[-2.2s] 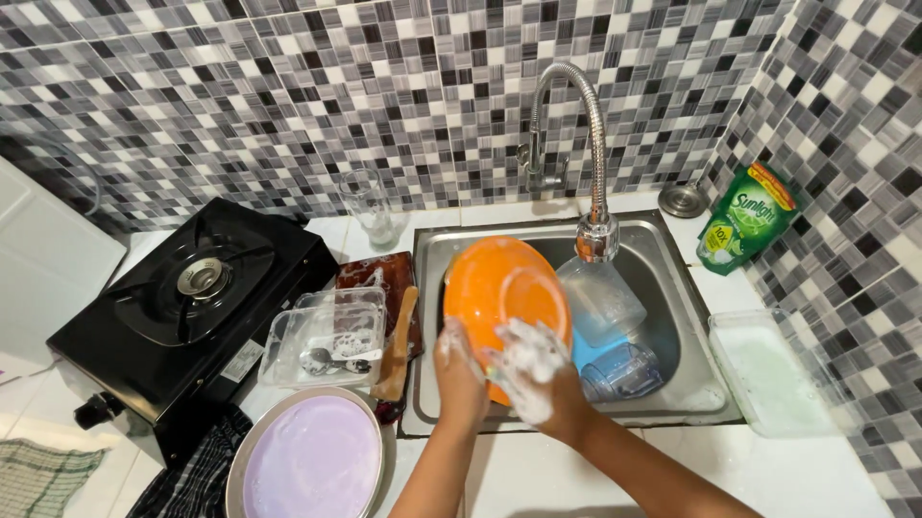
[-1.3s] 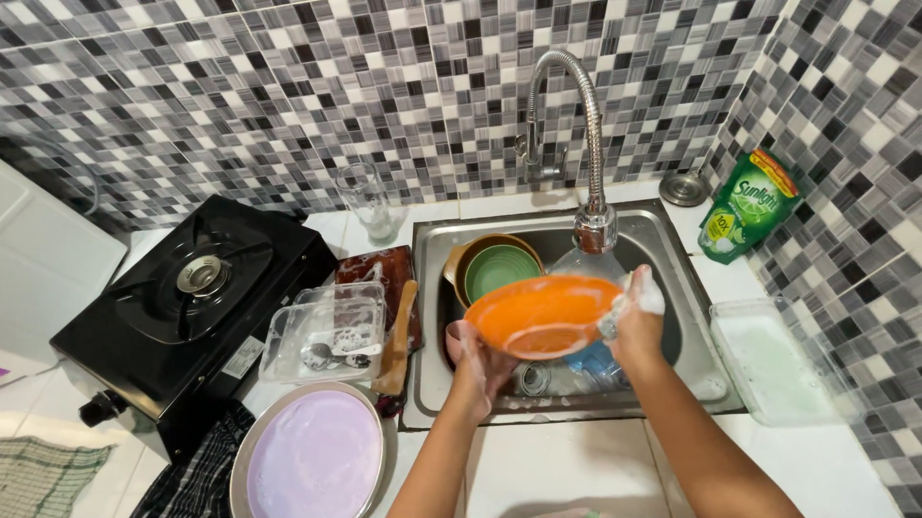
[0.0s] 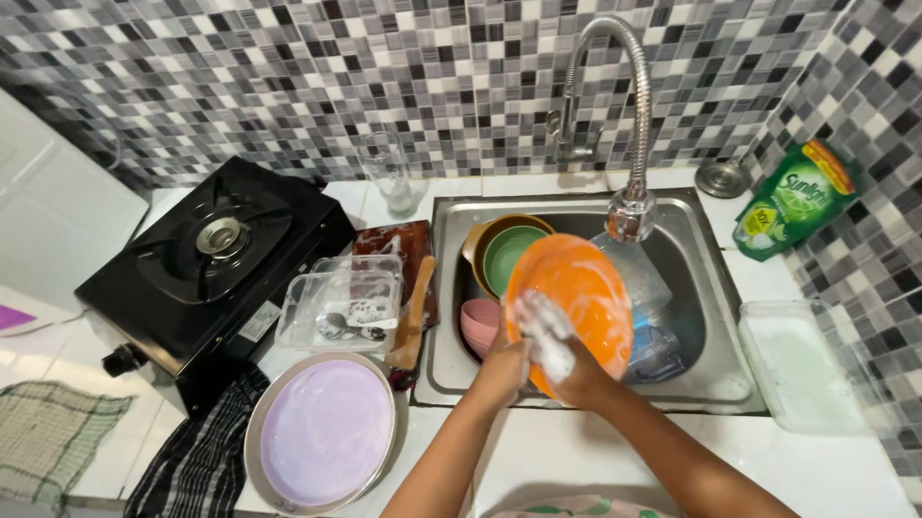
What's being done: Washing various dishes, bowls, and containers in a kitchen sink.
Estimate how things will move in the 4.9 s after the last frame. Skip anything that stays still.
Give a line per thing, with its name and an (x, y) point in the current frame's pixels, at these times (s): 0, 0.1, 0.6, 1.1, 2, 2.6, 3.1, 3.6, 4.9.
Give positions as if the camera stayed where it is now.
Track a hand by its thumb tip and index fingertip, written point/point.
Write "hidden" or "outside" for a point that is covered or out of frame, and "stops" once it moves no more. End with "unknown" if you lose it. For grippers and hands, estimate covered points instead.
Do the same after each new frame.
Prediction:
orange plate: (571, 311) (555, 300) (546, 284) (560, 315) (565, 298) (590, 312) (570, 317) (558, 302) (570, 303)
yellow-green sponge: (533, 319) (543, 329) (540, 352) (594, 263) (546, 361) (673, 341) (678, 307) (621, 287) (545, 320)
left hand: (535, 342)/(523, 293) (519, 334)/(510, 296) (511, 328)/(505, 295) (523, 352)/(513, 301) (528, 317)/(517, 284) (527, 305)/(510, 281) (492, 307)/(497, 303) (499, 313)/(512, 310) (519, 319)/(534, 317)
right hand: (539, 349)/(530, 300) (537, 355)/(522, 321) (541, 357)/(540, 340) (580, 272)/(585, 261) (543, 379)/(535, 349) (648, 333)/(648, 320) (664, 319)/(667, 317) (623, 301)/(628, 274) (532, 325)/(542, 289)

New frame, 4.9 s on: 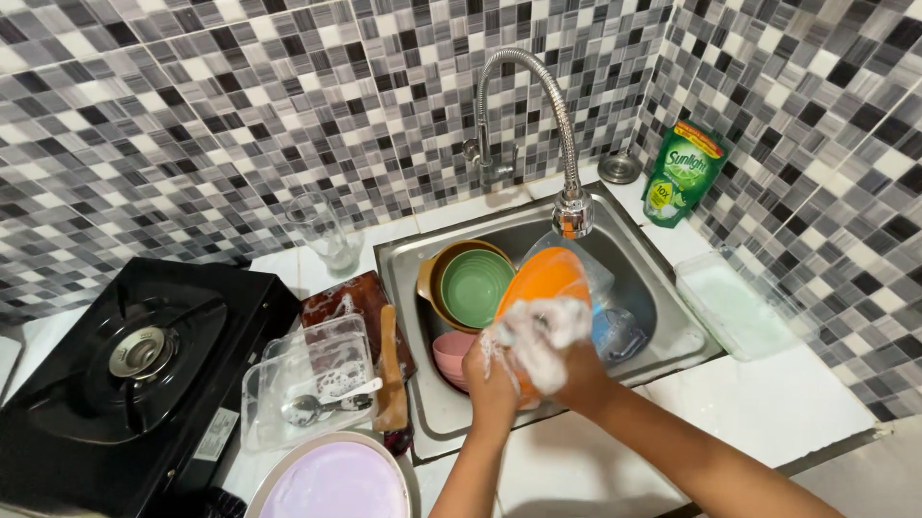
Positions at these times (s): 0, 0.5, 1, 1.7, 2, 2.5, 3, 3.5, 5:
orange plate: (543, 309) (535, 319) (541, 313) (494, 307) (505, 322) (489, 315) (516, 332) (527, 333) (541, 318)
yellow-green sponge: (530, 331) (571, 266) (527, 295) (542, 348) (572, 265) (567, 292) (588, 273) (553, 304) (522, 355)
left hand: (501, 338)/(514, 333) (500, 330)/(513, 332) (481, 321)/(501, 313) (420, 330)/(439, 302) (436, 338)/(452, 317) (425, 345)/(438, 325) (452, 348)/(471, 335) (490, 358)/(501, 361) (479, 322)/(511, 328)
right hand: (519, 340)/(521, 303) (562, 280)/(563, 250) (524, 307)/(507, 288) (532, 360)/(526, 342) (574, 275)/(576, 251) (567, 297)/(563, 280) (579, 272)/(580, 256) (545, 307)/(545, 290) (523, 377)/(514, 357)

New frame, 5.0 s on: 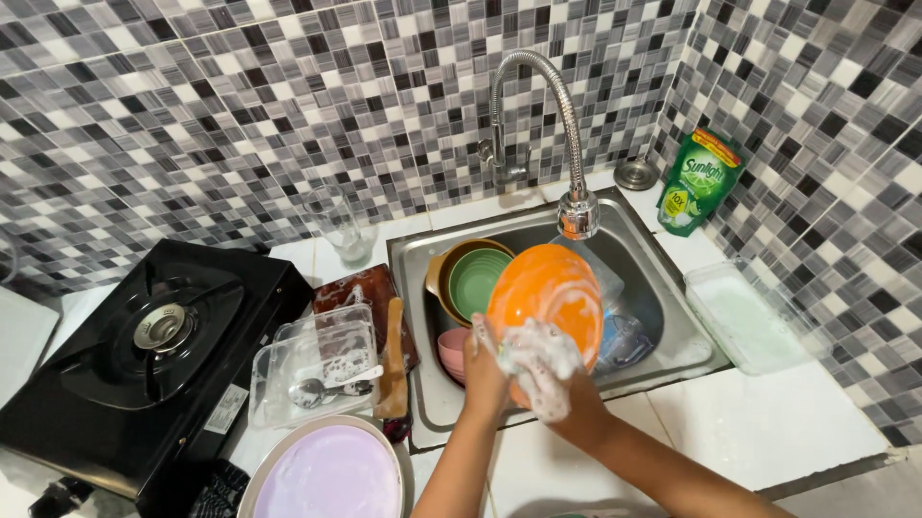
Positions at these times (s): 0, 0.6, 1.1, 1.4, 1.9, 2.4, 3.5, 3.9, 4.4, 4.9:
orange plate: (546, 317) (537, 321) (549, 315) (550, 331) (528, 310) (548, 339) (543, 323) (566, 322) (542, 340) (550, 327)
yellow-green sponge: (524, 350) (586, 292) (527, 337) (570, 265) (545, 371) (591, 280) (615, 297) (652, 307) (627, 304) (546, 290)
left hand: (485, 316)/(516, 324) (480, 323)/(498, 311) (491, 323)/(517, 337) (508, 340)/(520, 342) (439, 320)/(469, 297) (485, 342)/(503, 328) (564, 385)/(562, 371) (553, 397)/(527, 354) (494, 377)/(502, 376) (516, 367)/(515, 327)
right hand: (524, 372)/(515, 351) (579, 305)/(588, 293) (533, 357)/(529, 342) (564, 283)/(561, 263) (545, 381)/(544, 371) (587, 286)/(589, 270) (594, 299)/(585, 286) (638, 306)/(628, 303) (630, 302)/(621, 304) (561, 319)/(558, 289)

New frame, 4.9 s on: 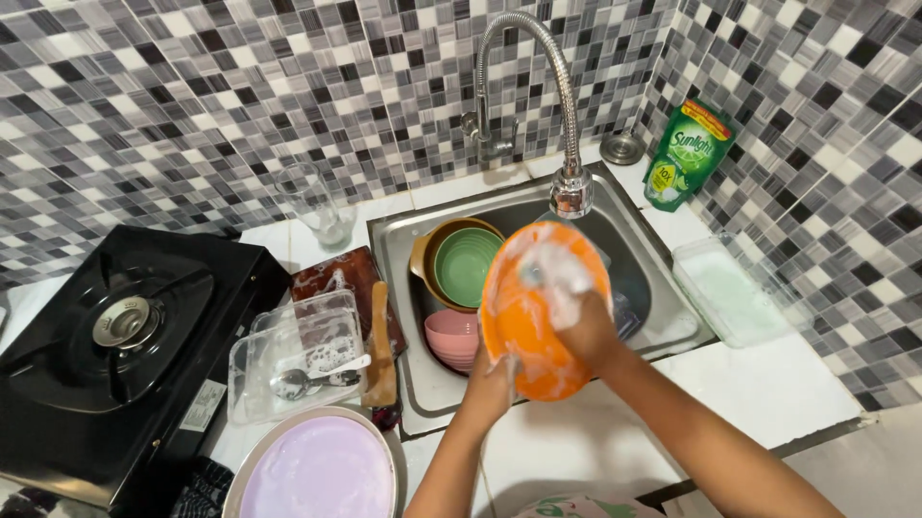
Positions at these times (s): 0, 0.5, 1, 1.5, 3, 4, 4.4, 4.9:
orange plate: (545, 311) (523, 302) (482, 288) (457, 297) (308, 493) (305, 447) stops
yellow-green sponge: (539, 272) (555, 267) (515, 331) (501, 336) (412, 393) (662, 290) (640, 284) (638, 277)
left hand: (511, 351)/(508, 311) (492, 340)/(488, 303) (457, 349)/(430, 316) (421, 372)/(382, 342) outside (518, 143)/(504, 118) (531, 138)/(519, 116) (523, 165)/(505, 135)
right hand: (554, 301)/(551, 271) (566, 286)/(552, 265) (528, 338)/(519, 315) (507, 355)/(498, 332) (422, 402)/(412, 385) (674, 302)/(659, 292) (650, 292)/(633, 288) (647, 287)/(631, 281)

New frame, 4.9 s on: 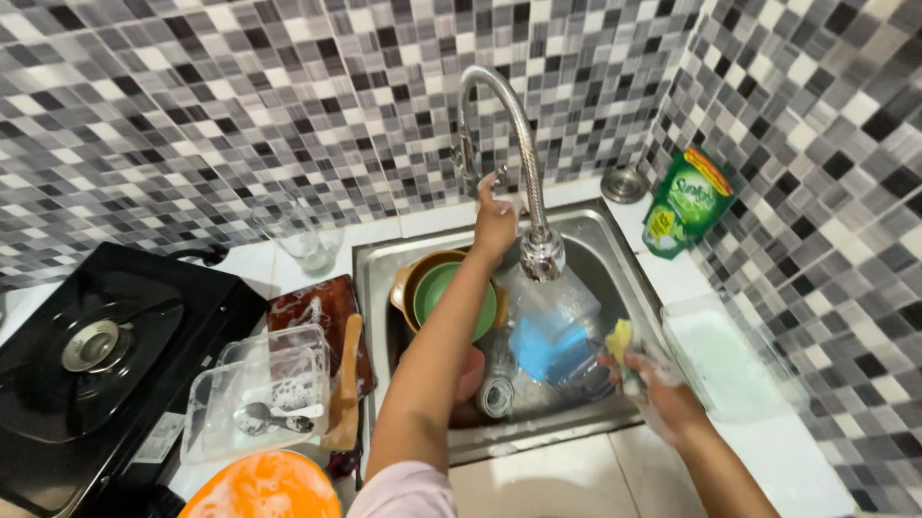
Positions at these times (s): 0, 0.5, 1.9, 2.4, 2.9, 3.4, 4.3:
yellow-green sponge: (621, 342) (653, 339) (514, 292) (604, 294) (672, 287) (580, 242) (669, 304)
tall clear plastic container: (555, 302) (560, 305) (487, 354) (531, 335) (555, 356) (487, 355) (552, 349)
left hand: (511, 209)/(494, 176) (538, 266)/(524, 260) (483, 363)/(476, 339) (535, 369)/(541, 352) (562, 379)/(570, 372) (484, 374)/(492, 360) (549, 373)/(553, 358)
right hand: (629, 355)/(614, 345) (661, 354)/(645, 338) (507, 300)/(509, 286) (603, 297)/(604, 297) (655, 305)/(669, 279) (556, 270)/(585, 227) (674, 306)/(669, 310)

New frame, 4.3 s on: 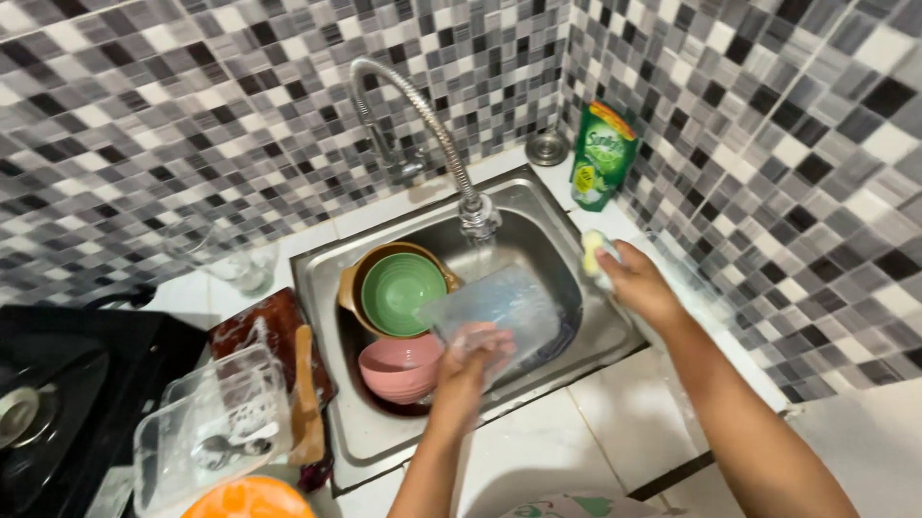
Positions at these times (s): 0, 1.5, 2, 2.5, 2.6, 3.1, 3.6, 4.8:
yellow-green sponge: (594, 253) (524, 281) (511, 303) (514, 339) (498, 306) (474, 298) (489, 295) (466, 281)
tall clear plastic container: (490, 319) (480, 324) (478, 314) (463, 322) (470, 329) (498, 352) (498, 350) (440, 355)
left hand: (487, 344)/(490, 329) (441, 341)/(451, 318) (427, 342)/(435, 332) (402, 346)/(407, 349) (403, 348)/(412, 340) (461, 360)/(473, 356) (492, 380)/(500, 375) (397, 367)/(403, 352)
right hand: (597, 255)/(595, 259) (519, 295)/(518, 267) (511, 321)/(516, 280) (517, 316)/(497, 312) (513, 304)/(493, 305) (482, 309)/(484, 308) (497, 303)/(497, 297) (484, 304)/(481, 282)

